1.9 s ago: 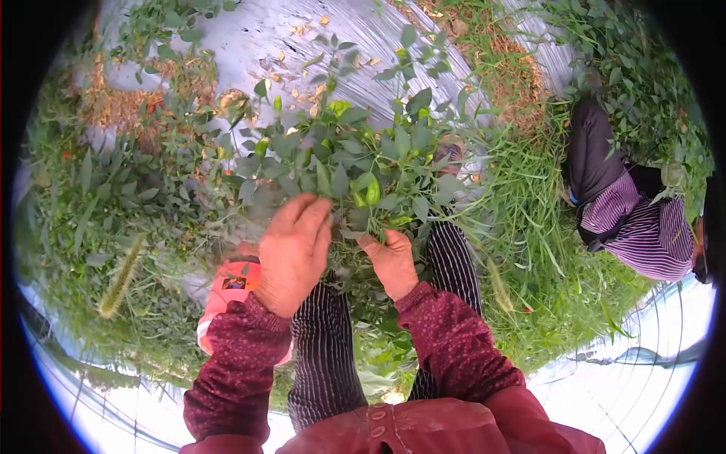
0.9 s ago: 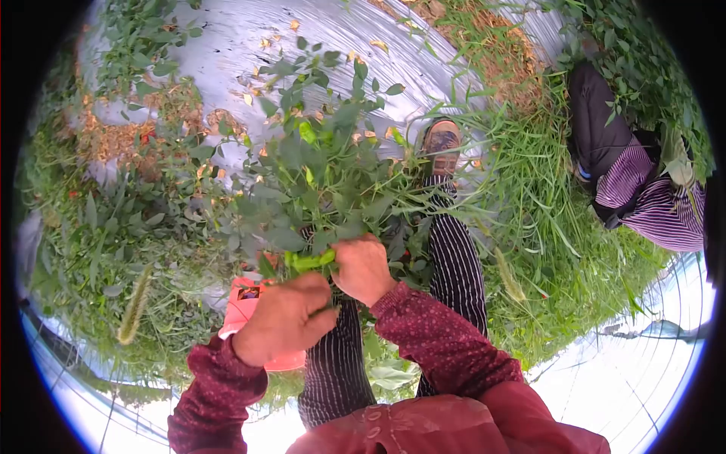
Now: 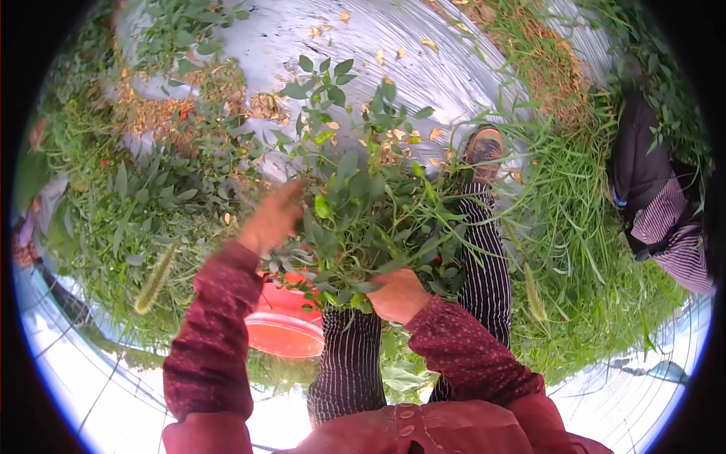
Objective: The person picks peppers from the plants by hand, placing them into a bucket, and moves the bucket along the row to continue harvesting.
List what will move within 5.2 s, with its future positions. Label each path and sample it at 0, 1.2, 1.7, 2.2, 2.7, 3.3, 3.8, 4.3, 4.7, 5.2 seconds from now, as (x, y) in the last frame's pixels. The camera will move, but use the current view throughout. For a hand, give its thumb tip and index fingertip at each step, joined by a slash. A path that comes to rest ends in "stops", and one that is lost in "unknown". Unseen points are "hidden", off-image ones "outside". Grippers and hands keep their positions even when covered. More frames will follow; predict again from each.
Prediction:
left hand: (299, 210)/(307, 188) (401, 315)/(405, 305) (340, 199)/(338, 183) (370, 259)/(369, 236) (365, 261)/(366, 244) (346, 192)/(354, 168) (365, 198)/(374, 181) (376, 214)/(390, 193) (368, 218)/(374, 195) (350, 254)/(350, 239)
right hand: (375, 301)/(374, 298) (359, 222)/(375, 188) (374, 224)/(374, 213) (357, 220)/(362, 212) (370, 236)/(381, 210) (381, 245)/(389, 218) (378, 247)/(386, 222) (378, 249)/(382, 231) (384, 246)/(392, 225) (380, 245)/(380, 235)

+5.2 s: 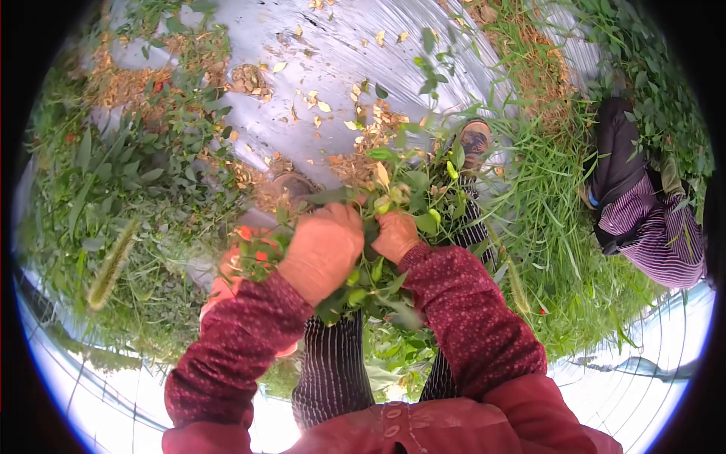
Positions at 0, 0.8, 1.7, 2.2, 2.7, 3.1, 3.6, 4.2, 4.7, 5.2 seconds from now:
left hand: (341, 239)/(341, 221) (256, 355)/(245, 344) (407, 330)/(404, 286) (413, 330)/(424, 299) (371, 322)/(373, 301) (382, 290)/(388, 260) (388, 305)/(384, 295) (289, 303)/(291, 293) (444, 318)/(438, 302) (459, 288)/(450, 274)
right hand: (366, 233)/(366, 222) (399, 218)/(377, 218) (446, 239)/(442, 216) (379, 264)/(373, 231) (415, 267)/(401, 244) (406, 264)/(397, 241) (394, 275)/(396, 257) (435, 267)/(421, 253) (469, 219)/(461, 215) (523, 182)/(516, 167)

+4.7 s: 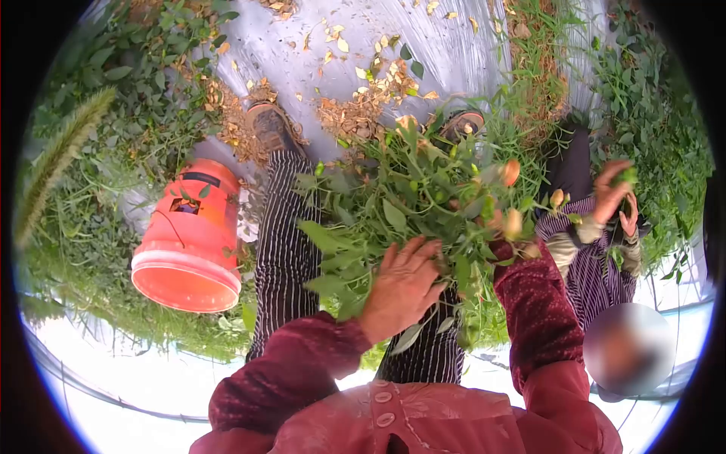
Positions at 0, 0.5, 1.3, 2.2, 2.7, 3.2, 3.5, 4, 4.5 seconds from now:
left hand: (439, 287)/(437, 270) (466, 259)/(462, 244) (364, 83)/(359, 79) (274, 15)/(271, 17) (379, 57)/(392, 55) (341, 45)/(362, 31) (335, 52)/(355, 34) (360, 67)/(384, 52) (378, 129)/(404, 108)
right hand: (463, 197)/(453, 192) (540, 182)/(535, 168) (442, 121)/(455, 93) (432, 135)/(432, 102) (421, 153)/(416, 126) (436, 111)/(435, 86) (418, 113)/(413, 96) (385, 121)/(391, 114) (403, 136)/(404, 138)

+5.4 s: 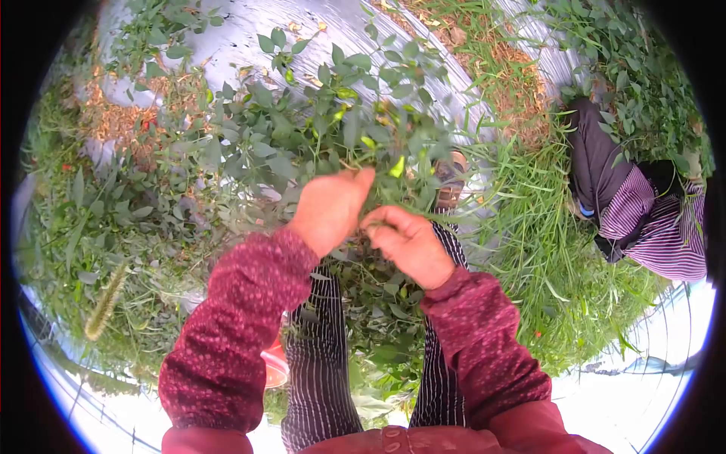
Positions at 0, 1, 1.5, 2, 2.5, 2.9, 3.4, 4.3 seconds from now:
orange plastic bucket with label: (272, 361) (272, 361) (272, 361) (272, 361) (272, 361) (272, 361) (272, 361) (238, 346)
left hand: (356, 204)/(364, 174) (373, 287)/(381, 264) (374, 306)/(385, 281) (363, 299)/(372, 277) (336, 251)/(328, 214) (333, 261)/(334, 244) (216, 329)/(218, 297) (259, 388)/(261, 387)
right hand: (371, 233)/(364, 229) (376, 172)/(363, 158) (354, 204)/(338, 192) (333, 183)/(333, 186) (369, 221)/(367, 213) (367, 234)/(363, 226) (350, 235)/(358, 213) (192, 371)/(193, 364)

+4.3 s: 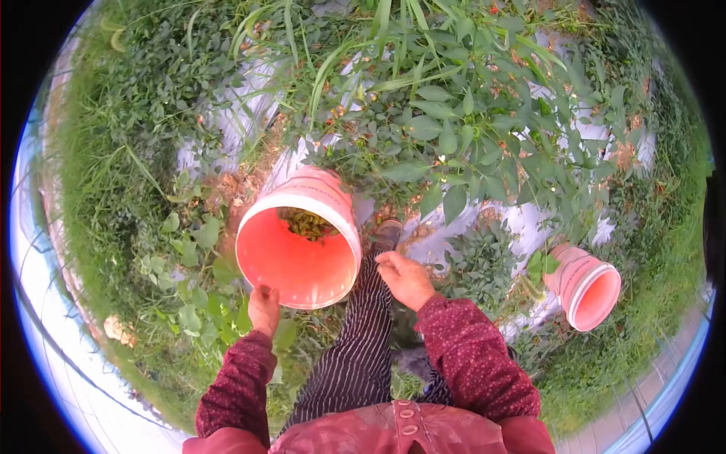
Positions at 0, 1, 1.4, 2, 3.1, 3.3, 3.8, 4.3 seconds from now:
orange plastic bucket with label: (301, 238) (274, 256) (277, 258) (282, 245) stops
handful of green peppers: hidden hidden hidden hidden (401, 178) (401, 178) (392, 198) (392, 197)
left hand: (278, 292)/(269, 288) (272, 309)/(273, 304) (278, 312)/(286, 311) (365, 267)/(378, 263) (372, 200)/(372, 194) (391, 205)/(385, 196) (386, 215)/(381, 211) (376, 200)/(383, 184)
right hand: (381, 270)/(381, 263) (426, 256)/(424, 252) (430, 234)/(426, 231) (370, 175)/(381, 156) (413, 193)/(403, 187) (412, 185)/(404, 189) (408, 217)/(401, 206) (401, 215)/(394, 206)

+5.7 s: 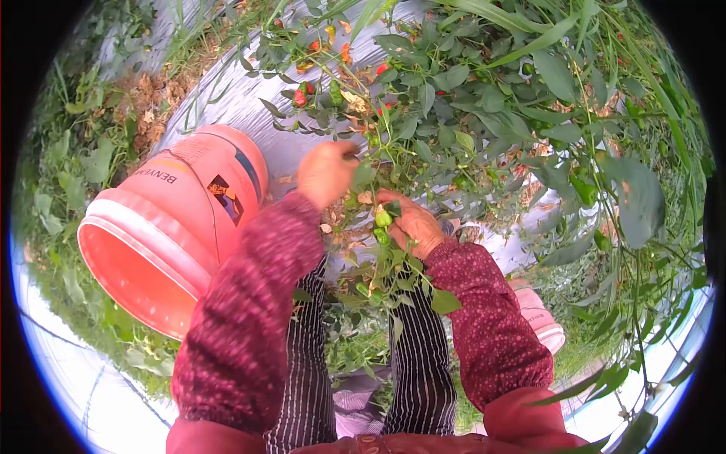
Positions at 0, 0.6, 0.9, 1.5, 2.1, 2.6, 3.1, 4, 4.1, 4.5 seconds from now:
left hand: (357, 163)/(351, 152) (385, 172)/(378, 163) (360, 181)/(366, 166) (344, 202)/(344, 192) (325, 280)/(316, 256) (190, 298)/(184, 279) (351, 208)/(356, 182) (323, 222)/(326, 198) (318, 215)/(313, 190) (418, 309)/(417, 288)
right hand: (396, 226)/(378, 217) (394, 225)/(385, 216) (393, 223)/(383, 207) (389, 226)/(380, 204) (429, 194)/(412, 186) (412, 197)/(406, 193) (417, 189)/(409, 186) (414, 197)/(400, 183) (413, 194)/(396, 181) (403, 189)/(391, 182)

